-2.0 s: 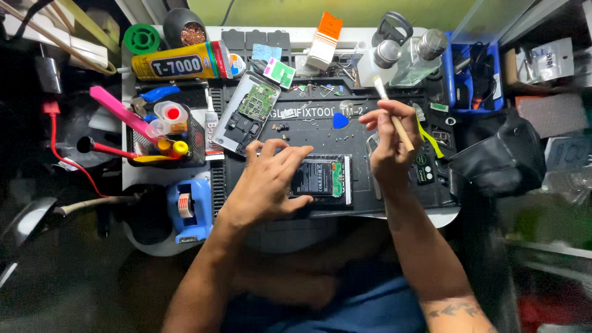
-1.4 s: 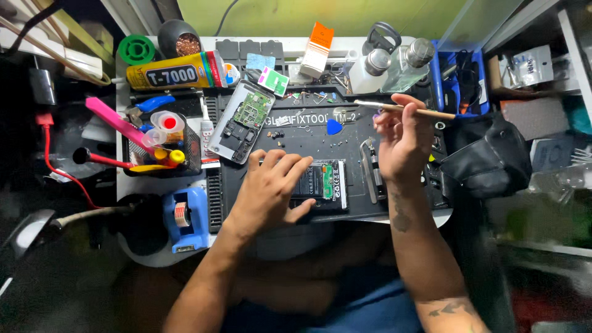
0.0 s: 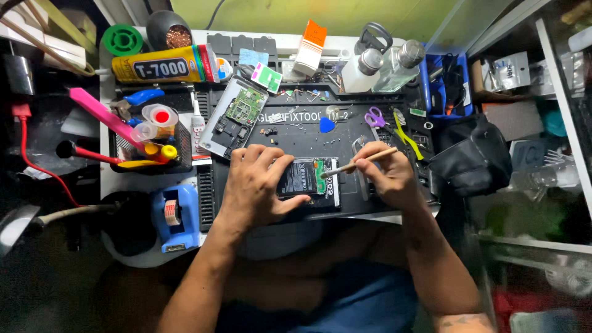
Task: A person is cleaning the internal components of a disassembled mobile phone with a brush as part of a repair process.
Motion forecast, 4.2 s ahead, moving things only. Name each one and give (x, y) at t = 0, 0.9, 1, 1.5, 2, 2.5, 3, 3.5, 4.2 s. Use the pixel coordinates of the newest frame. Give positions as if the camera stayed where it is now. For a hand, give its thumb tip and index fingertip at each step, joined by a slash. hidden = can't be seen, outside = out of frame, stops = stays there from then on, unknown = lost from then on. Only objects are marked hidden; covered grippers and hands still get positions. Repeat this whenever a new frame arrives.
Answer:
small wooden-handled brush: (359, 163) (354, 152) (355, 154) (361, 149) (357, 153) (365, 151) (361, 157) (360, 160) (361, 164)
right hand: (355, 161)/(354, 161) (349, 152)/(349, 157) (350, 155)/(349, 159) (356, 143)/(357, 147) (351, 145)/(352, 152) (356, 142)/(357, 148) (354, 148)/(354, 153) (354, 151)/(354, 155) (353, 159)/(356, 163)

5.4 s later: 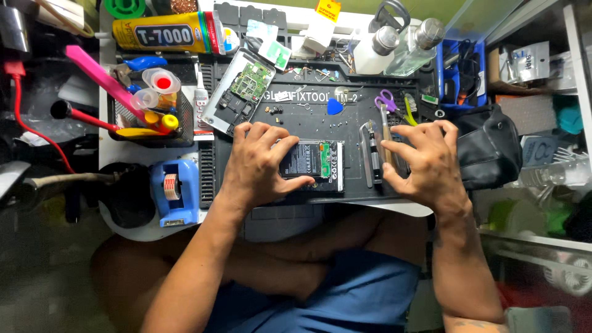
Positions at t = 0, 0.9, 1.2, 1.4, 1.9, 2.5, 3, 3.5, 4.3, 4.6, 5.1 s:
curved metal tweezers: (366, 156) (365, 141) (368, 145) (378, 148) (359, 153) (352, 154) stops
left hand: (313, 182)/(296, 141) (312, 181)/(297, 140) (311, 181)/(297, 140) (312, 181)/(297, 141) (313, 181)/(297, 140) (311, 180)/(297, 140) (312, 180)/(298, 140) (313, 178)/(324, 160) (310, 180)/(327, 160) (309, 180)/(329, 155) (309, 179)/(329, 152)
right hand: (385, 162)/(384, 145) (358, 157)/(366, 157) (364, 152)/(365, 141) (371, 147)/(376, 132) (347, 152)/(345, 146) (338, 151)/(335, 147) stops

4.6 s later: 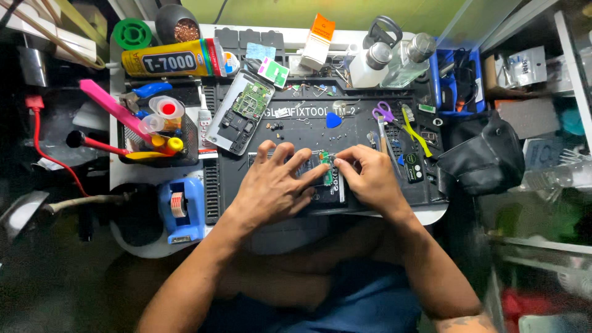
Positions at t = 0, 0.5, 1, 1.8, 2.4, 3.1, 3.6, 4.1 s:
curved metal tweezers: (349, 163) (349, 163) (350, 162) (349, 163) (359, 159) (349, 175) (343, 178) (351, 170)
left hand: (310, 192)/(328, 167) (310, 191)/(328, 165) (309, 191)/(328, 164) (309, 191)/(326, 168) (310, 190)/(326, 168) (309, 190)/(326, 168) (277, 160)/(286, 136) (292, 177)/(289, 144)
right hand: (337, 161)/(335, 159) (336, 160)/(332, 158) (339, 158)/(336, 156) (336, 160)/(334, 157) (347, 157)/(344, 150) (340, 170)/(327, 162) (331, 176)/(325, 162) (344, 166)/(334, 156)

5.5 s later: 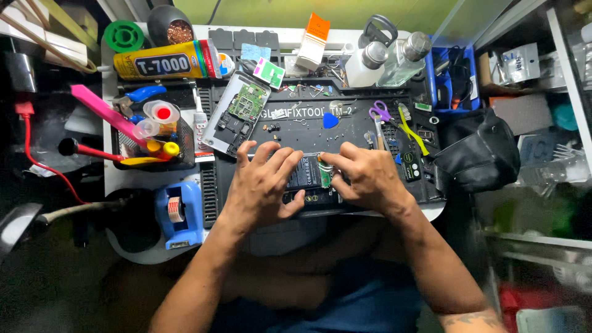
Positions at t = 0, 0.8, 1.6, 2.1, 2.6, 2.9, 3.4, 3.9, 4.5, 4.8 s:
curved metal tweezers: (343, 174) (402, 143) (394, 151) stops
left hand: (300, 191)/(302, 154) (302, 197)/(325, 170) (299, 191)/(306, 154) (303, 191)/(303, 156) (301, 193)/(308, 166) (297, 194)/(322, 172) stops
right hand: (336, 168)/(321, 157) (405, 146)/(401, 134) (396, 146)/(398, 137) (404, 139)/(406, 136) (334, 166)/(332, 166) (334, 168)/(327, 163) (336, 168)/(320, 161) (339, 174)/(316, 162) (342, 170)/(319, 159) (341, 171)/(322, 162)

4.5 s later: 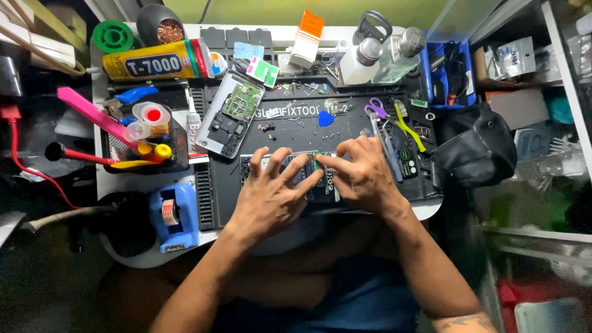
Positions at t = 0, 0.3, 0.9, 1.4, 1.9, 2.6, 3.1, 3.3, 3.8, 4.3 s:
small wooden-handled brush: (376, 130) (376, 130) (376, 130) (376, 130) (376, 130) (376, 130) (376, 130) (376, 130) (376, 130) (380, 143)
left hand: (297, 195)/(317, 174) (296, 195)/(318, 174) (296, 194)/(319, 172) (297, 194)/(318, 172) (298, 197)/(318, 173) (297, 194)/(318, 167) (311, 189)/(318, 159) (312, 189)/(318, 160) (309, 201)/(322, 175) (312, 201)/(322, 178)
right hand: (338, 169)/(315, 159) (337, 170)/(318, 161) (334, 169)/(315, 159) (335, 168)/(316, 158) (339, 168)/(317, 161) (352, 160)/(331, 149) (415, 150)/(413, 141) (414, 146)/(417, 138) (388, 147)/(392, 143) (376, 148)/(382, 149)

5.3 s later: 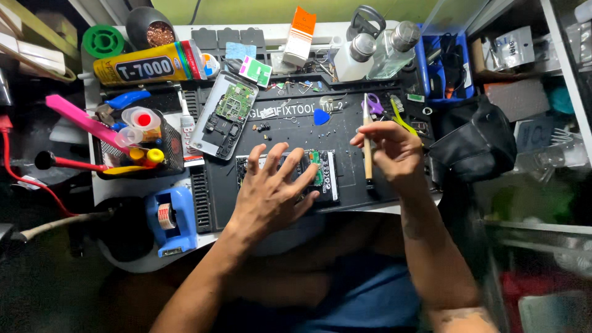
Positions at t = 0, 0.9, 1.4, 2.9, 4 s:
small wooden-handled brush: (367, 141) (349, 140) stops
left hand: (309, 193)/(313, 170) (308, 196)/(315, 173) (308, 194)/(313, 174) (300, 191)/(319, 175) (297, 186)/(297, 169)
right hand: (367, 149)/(359, 130) (339, 141)/(338, 144) stops

